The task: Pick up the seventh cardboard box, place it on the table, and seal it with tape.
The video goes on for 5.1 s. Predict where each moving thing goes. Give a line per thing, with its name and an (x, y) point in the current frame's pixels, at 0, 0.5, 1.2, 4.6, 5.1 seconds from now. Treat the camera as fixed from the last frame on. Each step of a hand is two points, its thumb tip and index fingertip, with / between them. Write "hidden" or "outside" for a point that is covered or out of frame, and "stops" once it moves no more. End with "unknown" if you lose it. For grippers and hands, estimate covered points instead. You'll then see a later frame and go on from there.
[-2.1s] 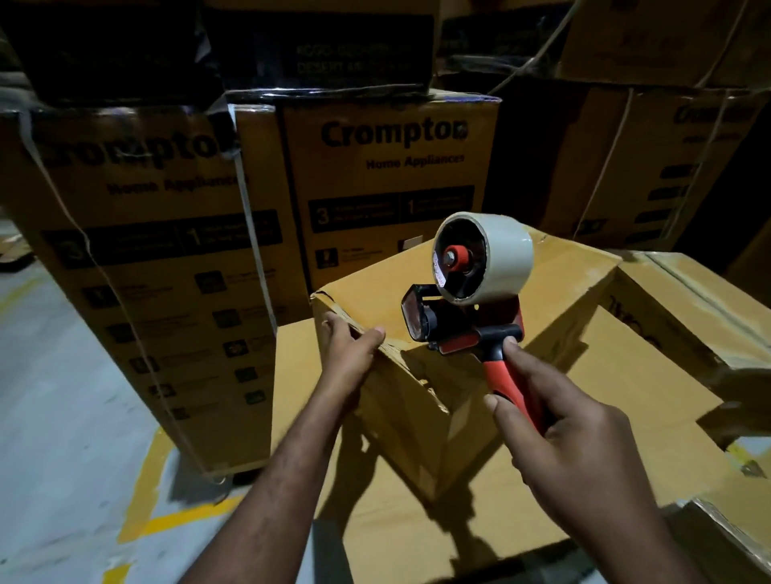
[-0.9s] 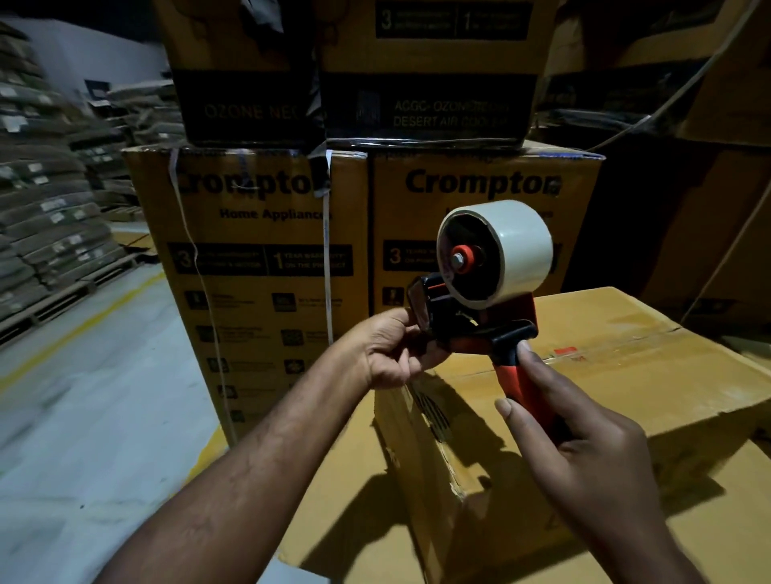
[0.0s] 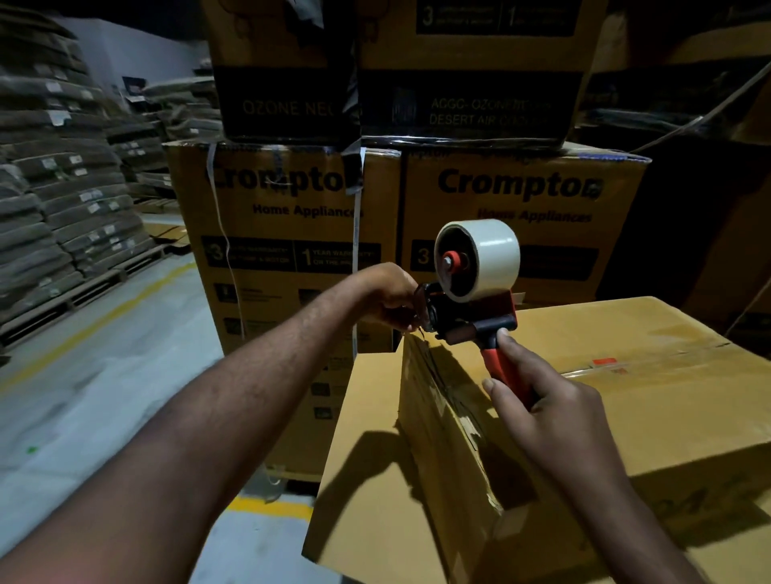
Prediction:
red and black tape dispenser with tape roll: (473, 306) (466, 340) (456, 341) outside outside
left hand: (423, 302)/(427, 307) (405, 308)/(407, 312) (403, 323)/(402, 327) (521, 468)/(525, 402) unknown
right hand: (485, 391)/(504, 328) (479, 417)/(498, 353) (464, 413)/(479, 353) outside outside

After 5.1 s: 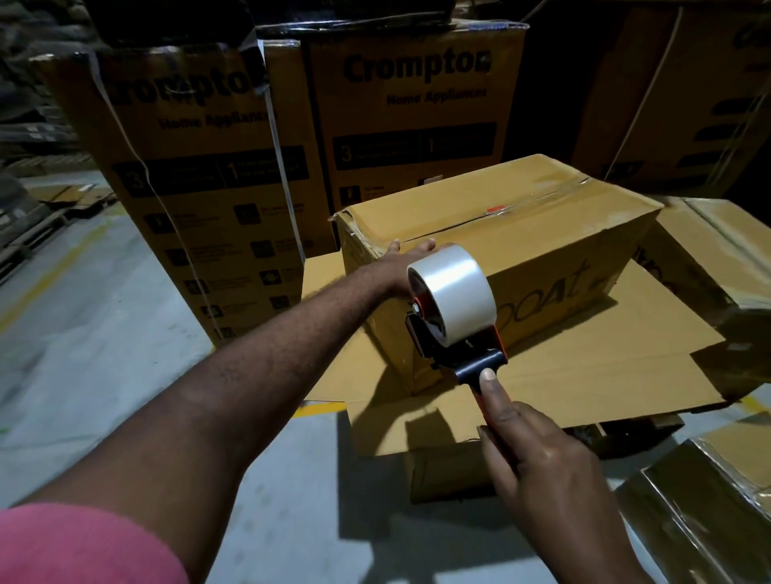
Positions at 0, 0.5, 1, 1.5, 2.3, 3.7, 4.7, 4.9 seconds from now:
red and black tape dispenser with tape roll: (458, 337) (467, 361) (450, 344) (476, 337) (471, 178) (412, 164) stops
boAt cardboard box with red sticker: (506, 253) (506, 253) (506, 253) (506, 253) (491, 265) (466, 220) stops
right hand: (476, 458)/(482, 363) (480, 479)/(490, 388) (452, 440)/(467, 372) (487, 432)/(506, 363) (473, 265)/(498, 204) (410, 225)/(426, 186) stops

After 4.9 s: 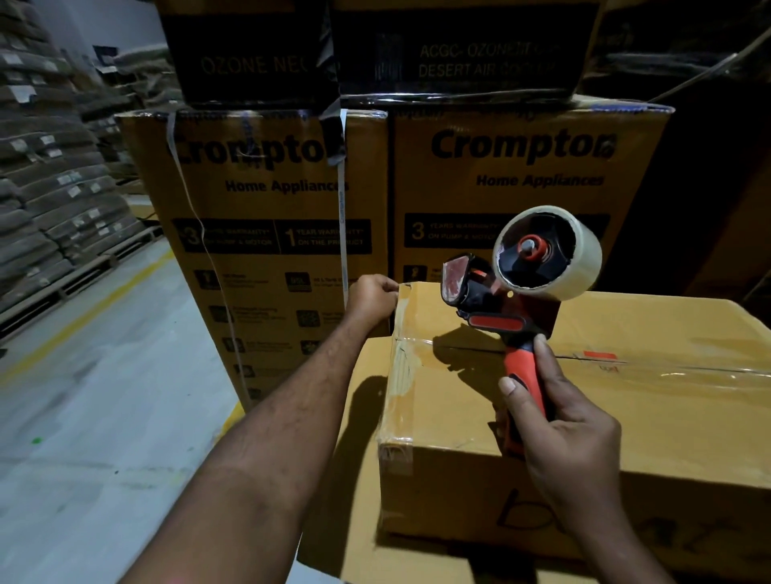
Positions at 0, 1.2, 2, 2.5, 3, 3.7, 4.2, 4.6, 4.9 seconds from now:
red and black tape dispenser with tape roll: (520, 303) (507, 308) outside outside outside outside outside outside outside
boAt cardboard box with red sticker: (602, 403) (602, 414) (585, 404) stops
left hand: (397, 292)/(398, 288) (417, 483)/(421, 387) (685, 253)/(714, 342) outside outside (754, 295)/(744, 294) (718, 303)/(706, 303) (748, 308)/(727, 320) (769, 308)/(733, 325)
right hand: (506, 394)/(541, 339) (498, 393)/(526, 338) outside outside outside outside outside outside outside

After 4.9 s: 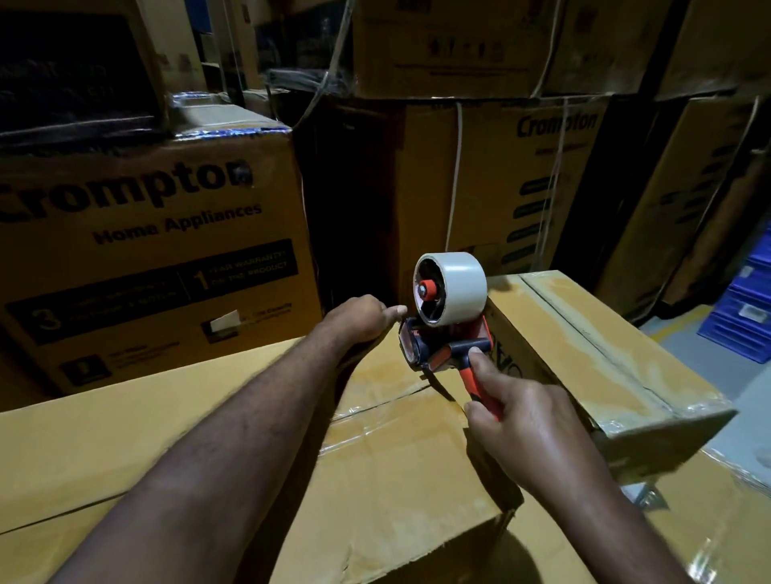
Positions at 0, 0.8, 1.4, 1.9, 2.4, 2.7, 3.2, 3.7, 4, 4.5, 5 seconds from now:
red and black tape dispenser with tape roll: (448, 330) (454, 362) (517, 426) (553, 436) (568, 452) (601, 490) (634, 565) outside outside outside outside
left hand: (404, 306)/(384, 331) (410, 342)/(420, 343) (421, 348)/(418, 345) (505, 550)/(447, 388) (481, 520)/(440, 387) (474, 517)/(468, 413) (466, 517)/(468, 411) (460, 509)/(484, 427) (462, 515)/(486, 440) (524, 561)/(495, 441) (515, 566)/(497, 459)
right hand: (471, 391)/(476, 334) (482, 437)/(483, 367) (559, 529)/(561, 438) (594, 533)/(584, 441) (612, 548)/(601, 452) outside/(644, 498) outside outside outside outside outside

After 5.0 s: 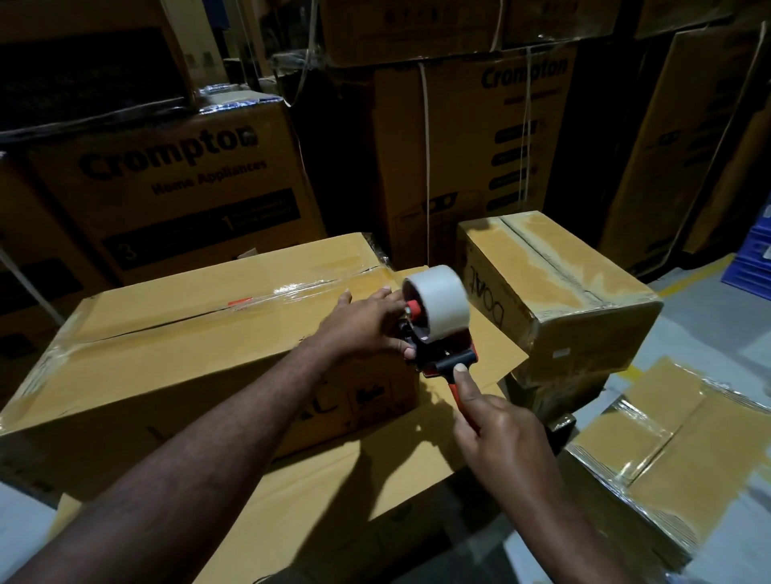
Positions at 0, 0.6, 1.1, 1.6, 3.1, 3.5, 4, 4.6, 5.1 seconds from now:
red and black tape dispenser with tape roll: (441, 340) (462, 349) (504, 287) (474, 267) (405, 321) (403, 322) (405, 308) stops
left hand: (412, 351)/(412, 301) (406, 327)/(407, 291) (385, 331)/(414, 296) (406, 314)/(394, 301) (359, 313)/(356, 279) (364, 312)/(356, 274) (361, 308)/(357, 272) (358, 277)/(329, 240) (340, 256)/(321, 247)
right hand: (450, 415)/(463, 353) (467, 413)/(481, 368) (498, 341)/(521, 297) (469, 319)/(494, 278) (387, 348)/(409, 334) (393, 355)/(412, 342) (335, 301)/(346, 268) (345, 300)/(348, 289) (342, 306)/(347, 304)

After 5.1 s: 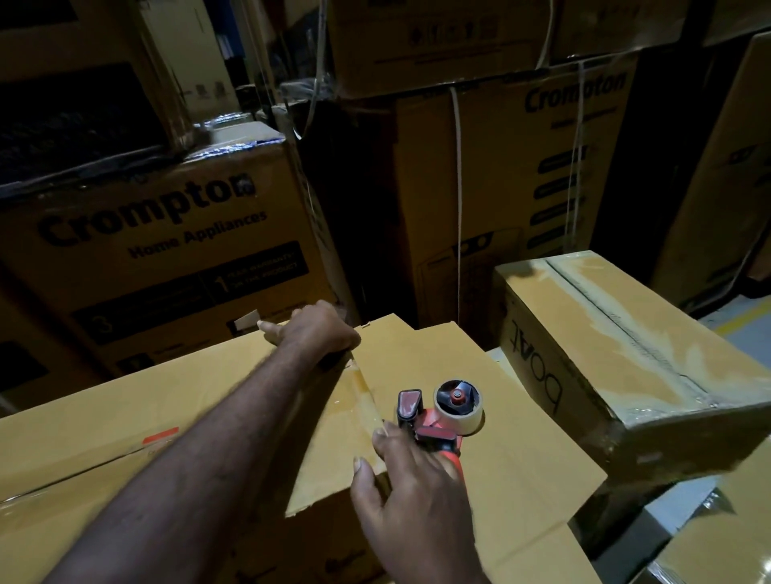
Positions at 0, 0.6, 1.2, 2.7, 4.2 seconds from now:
boAt cardboard box with red sticker: (187, 476) (187, 476) (187, 476) (100, 544) outside
left hand: (355, 340)/(331, 327) (346, 310)/(340, 305) (375, 336)/(355, 356) (357, 473)/(354, 432) outside
right hand: (355, 466)/(363, 447) (374, 417)/(365, 382) (346, 377)/(358, 350) (353, 508)/(353, 524) (192, 553)/(206, 543)

